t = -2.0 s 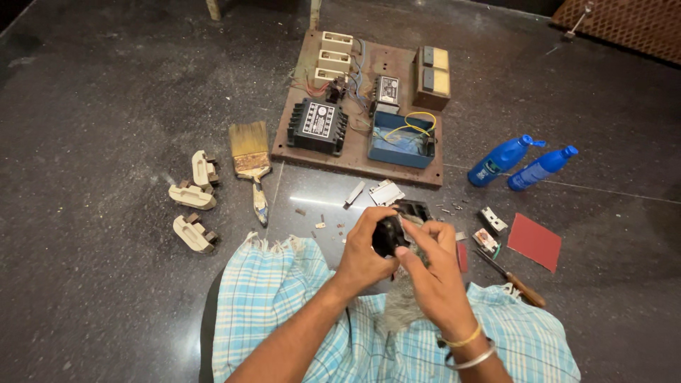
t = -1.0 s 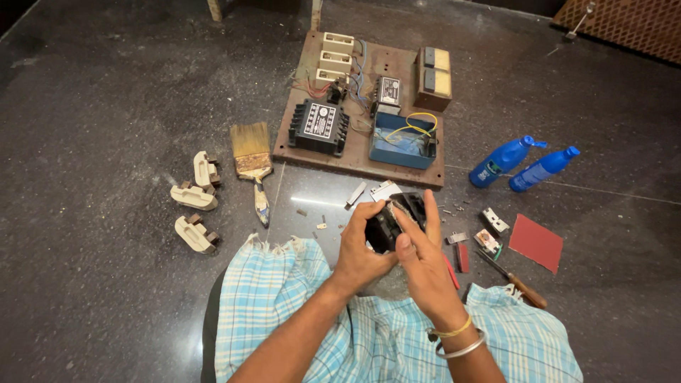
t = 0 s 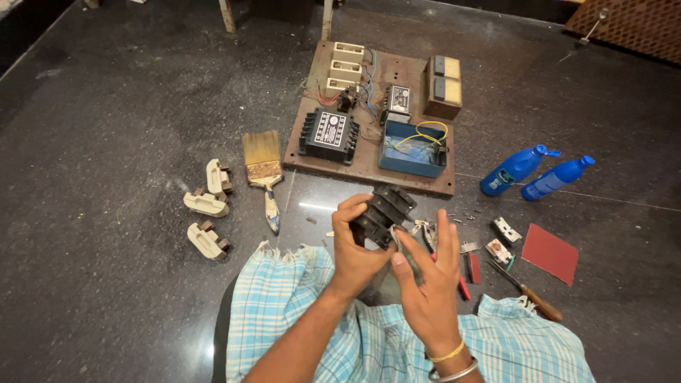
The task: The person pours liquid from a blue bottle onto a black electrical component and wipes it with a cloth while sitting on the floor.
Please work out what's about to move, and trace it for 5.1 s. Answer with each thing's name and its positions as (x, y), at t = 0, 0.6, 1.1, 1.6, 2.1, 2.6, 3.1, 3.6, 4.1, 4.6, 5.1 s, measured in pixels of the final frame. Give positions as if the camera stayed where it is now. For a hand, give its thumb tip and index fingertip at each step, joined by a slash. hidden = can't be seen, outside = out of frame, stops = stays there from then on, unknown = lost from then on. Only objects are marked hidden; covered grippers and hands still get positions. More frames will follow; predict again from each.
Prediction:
black plastic contactor housing: (382, 216) (387, 219) (388, 230) (396, 238) (393, 234) (393, 224) (400, 241) (402, 233) (408, 235) (426, 238) (429, 246)
grey cleaning rag: (389, 277) (403, 290) (398, 215) (396, 293) (405, 291) (419, 271) (422, 228) (417, 264) (415, 285) (424, 293) (432, 292)
left hand: (403, 245)/(363, 210) (406, 247)/(369, 211) (415, 255)/(382, 213) (417, 262)/(391, 222) (416, 259)/(383, 217) (414, 251)/(371, 215) (413, 268)/(385, 228) (398, 258)/(383, 231) (408, 264)/(415, 249) (416, 272)/(432, 267) (413, 279)/(435, 270)
right hand: (393, 260)/(397, 233) (398, 252)/(396, 231) (406, 230)/(407, 211) (415, 243)/(409, 222) (412, 246)/(408, 223) (439, 276)/(440, 263) (417, 247)/(421, 228) (422, 252)/(426, 237) (435, 249)/(432, 226) (439, 249)/(438, 237) (451, 252)/(449, 249)

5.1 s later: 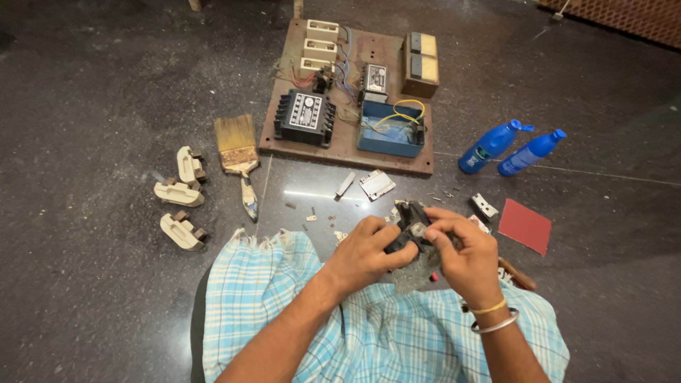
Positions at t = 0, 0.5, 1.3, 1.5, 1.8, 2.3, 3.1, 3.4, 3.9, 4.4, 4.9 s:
black plastic contactor housing: (410, 228) (407, 230) (409, 228) (410, 227) (406, 232) (401, 244) (391, 222) (395, 225) (394, 230) (390, 240) (375, 238)
grey cleaning rag: (413, 272) (402, 276) (404, 280) (416, 274) (408, 277) (420, 275) (394, 279) (397, 287) (400, 279) (407, 287) (378, 286)
left hand: (394, 261)/(415, 251) (395, 258)/(413, 255) (389, 256)/(412, 246) (390, 255)/(411, 240) (392, 255)/(405, 230) (397, 264)/(398, 235) (391, 242)/(372, 213) (390, 248)/(380, 215) (393, 249)/(377, 213) (400, 268)/(404, 210) (366, 220)/(389, 217)
right hand: (431, 232)/(430, 230) (428, 238)/(430, 235) (433, 249)/(435, 250) (465, 236)/(464, 232) (422, 235)/(426, 229) (428, 242)/(418, 232) (400, 242)/(406, 238) (409, 238)/(418, 236) (413, 256)/(417, 245) (427, 241)/(424, 234) (400, 231)/(397, 216)

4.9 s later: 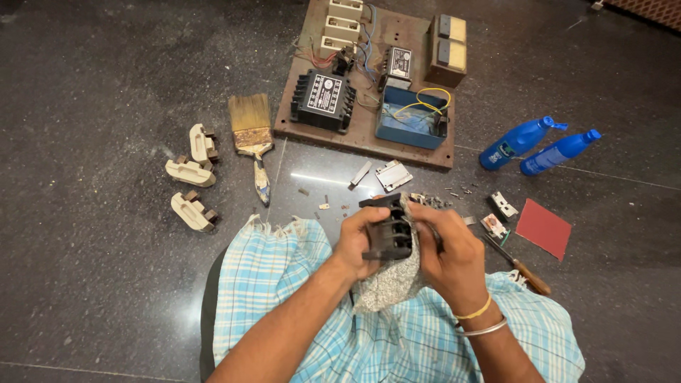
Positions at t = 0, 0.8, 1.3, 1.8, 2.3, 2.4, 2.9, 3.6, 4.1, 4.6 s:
black plastic contactor housing: (389, 229) (392, 240) (393, 245) (397, 241) (401, 258) (402, 257) (399, 243) (408, 244) (412, 226) (403, 218)
grey cleaning rag: (392, 279) (396, 283) (415, 263) (426, 235) (451, 270) (443, 283) (410, 290) (417, 297) (445, 230) (423, 251)
left hand: (382, 210)/(405, 209) (405, 226)/(399, 204) (410, 234)/(403, 207) (404, 246)/(403, 208) (386, 267)/(416, 222) (395, 275)/(415, 226) (416, 279)/(408, 217) (424, 283)/(414, 222) (424, 230)/(409, 209) (412, 219)/(400, 203)
right hand: (419, 224)/(417, 209) (422, 233)/(414, 228) (426, 239)/(414, 229) (429, 242)/(418, 231) (490, 241)/(489, 228) (474, 252)/(485, 241) (432, 259)/(466, 266) (435, 267)/(468, 278) (414, 253)/(425, 261) (420, 245)/(444, 247)

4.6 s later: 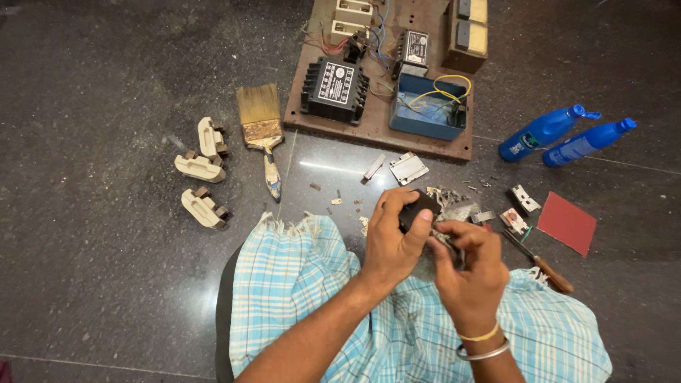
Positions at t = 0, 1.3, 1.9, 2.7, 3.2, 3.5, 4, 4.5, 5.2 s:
black plastic contactor housing: (419, 213) (422, 219) (422, 233) (420, 229) (413, 234) (409, 222) (421, 227) (415, 227) (411, 228)
grey cleaning rag: (441, 247) (431, 269) (430, 278) (436, 283) (413, 285) (460, 236) (424, 272) (419, 280) (414, 277)
left hand: (430, 214)/(415, 196) (430, 224)/(420, 203) (420, 218)/(422, 207) (415, 223)/(411, 204) (397, 209)/(409, 206) (413, 212)/(403, 204) (411, 210)/(407, 201) (413, 211)/(405, 201) (405, 207)/(399, 204)
right hand: (436, 241)/(463, 244) (447, 237)/(450, 232) (447, 235)/(446, 230) (483, 249)/(488, 242) (432, 247)/(437, 235) (430, 253)/(422, 241) (439, 252)/(434, 245) (434, 242)/(434, 235) (422, 239)/(420, 236)

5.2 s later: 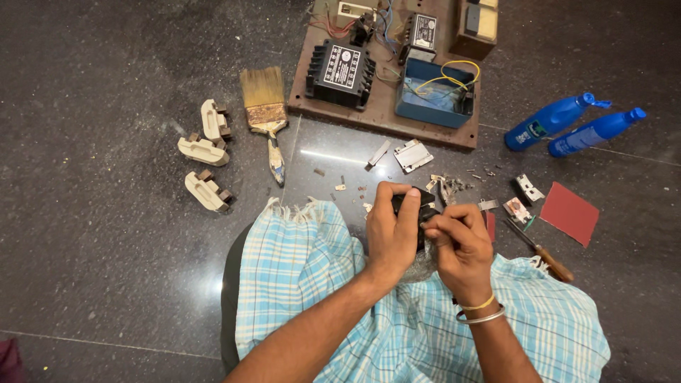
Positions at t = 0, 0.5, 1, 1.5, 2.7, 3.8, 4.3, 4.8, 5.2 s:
black plastic contactor housing: (419, 215) (423, 217) (423, 219) (420, 215) (420, 222) (430, 233) (422, 231) (426, 225) (426, 227)
grey cleaning rag: (421, 264) (459, 244) (427, 262) (423, 261) (457, 240) (453, 285) (427, 287) (443, 258) (455, 244)
left hand: (414, 193)/(407, 191) (411, 186)/(412, 190) (400, 185)/(417, 192) (407, 191)/(404, 193) (394, 178)/(431, 181) (428, 208)/(428, 207) (429, 203)/(429, 201) (436, 211)/(432, 204) (444, 217)/(432, 201)
right hand: (429, 227)/(428, 223) (514, 232)/(507, 228) (431, 240)/(444, 228) (439, 237)/(429, 229) (463, 234)/(468, 228) (492, 198)/(457, 137) (488, 210)/(463, 135) (504, 157)/(484, 104) (523, 140)/(477, 115)

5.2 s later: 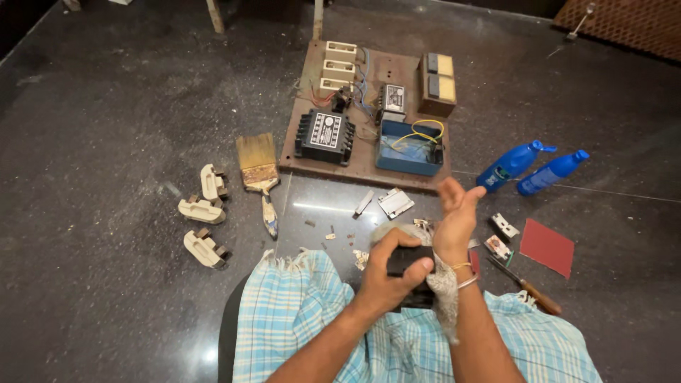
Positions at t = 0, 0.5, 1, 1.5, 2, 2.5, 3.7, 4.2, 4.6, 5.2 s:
black plastic contactor housing: (412, 271) (395, 256) (397, 255) (381, 244) (396, 264) (400, 262) (391, 254) (429, 245) (426, 250) (417, 250)
grey cleaning rag: (443, 287) (402, 304) (391, 320) (408, 296) (411, 291) (437, 266) (423, 275) (442, 281) (448, 285) (443, 265)
left hand: (426, 261)/(415, 247) (370, 225)/(391, 223) (376, 232)/(392, 229) (397, 242)/(390, 230) (414, 260)/(398, 243) (416, 257)/(402, 240) (365, 224)/(384, 218) (410, 243)/(409, 218) (414, 242)/(421, 244) (387, 230)/(415, 266)
right hand: (487, 190)/(448, 170) (438, 256)/(427, 259) (417, 263)/(426, 234) (411, 227)/(406, 199) (443, 201)/(414, 194) (413, 198)/(385, 203) (389, 290)/(422, 257) (449, 255)/(437, 232) (448, 246)/(426, 247) (426, 268)/(434, 225)

